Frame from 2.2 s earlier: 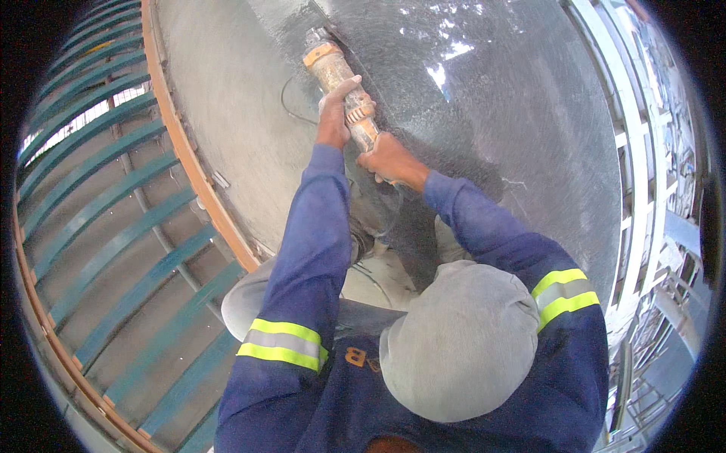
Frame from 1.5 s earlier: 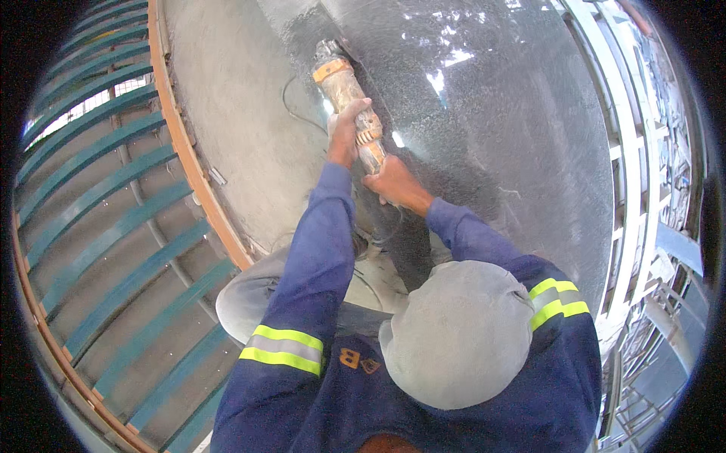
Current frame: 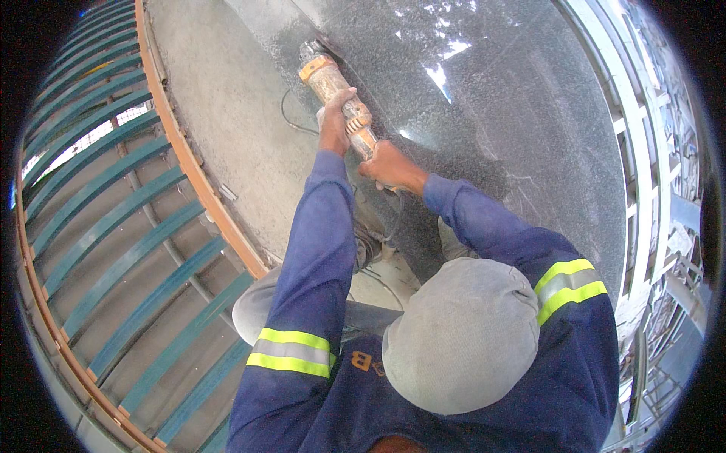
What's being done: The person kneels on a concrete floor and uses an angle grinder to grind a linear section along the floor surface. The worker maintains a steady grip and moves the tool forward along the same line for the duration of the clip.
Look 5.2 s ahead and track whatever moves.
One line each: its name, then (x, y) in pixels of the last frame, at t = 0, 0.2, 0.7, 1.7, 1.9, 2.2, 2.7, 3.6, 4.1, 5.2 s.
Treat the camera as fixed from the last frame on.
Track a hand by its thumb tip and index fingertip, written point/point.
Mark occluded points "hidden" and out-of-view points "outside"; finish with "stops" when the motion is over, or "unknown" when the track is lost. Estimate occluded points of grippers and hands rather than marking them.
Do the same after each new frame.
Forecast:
right hand: (363, 168)/(370, 169) (365, 170)/(373, 171) (362, 174)/(370, 175) (351, 159)/(365, 178) (351, 156)/(366, 176) (351, 157)/(366, 177) (350, 149)/(364, 171) stops

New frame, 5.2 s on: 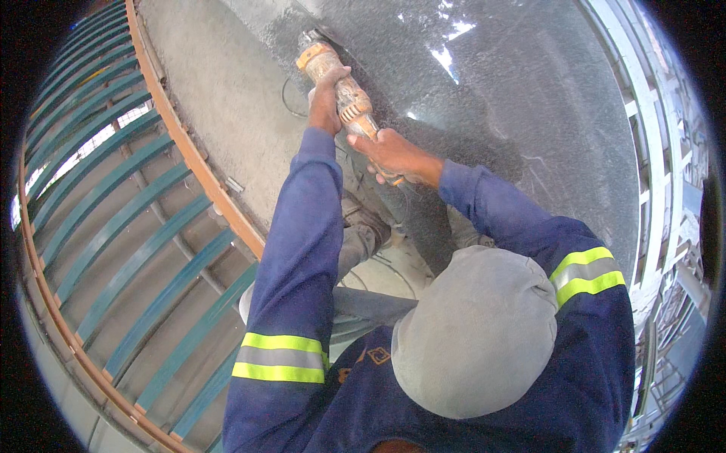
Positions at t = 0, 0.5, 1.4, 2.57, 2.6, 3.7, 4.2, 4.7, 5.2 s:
left hand: (346, 71)/(346, 72) (349, 78)/(349, 81) (347, 79)/(352, 84) stops
right hand: (349, 138)/(366, 159) (355, 150)/(373, 172) (351, 141)/(368, 160) (356, 151)/(374, 172) stops

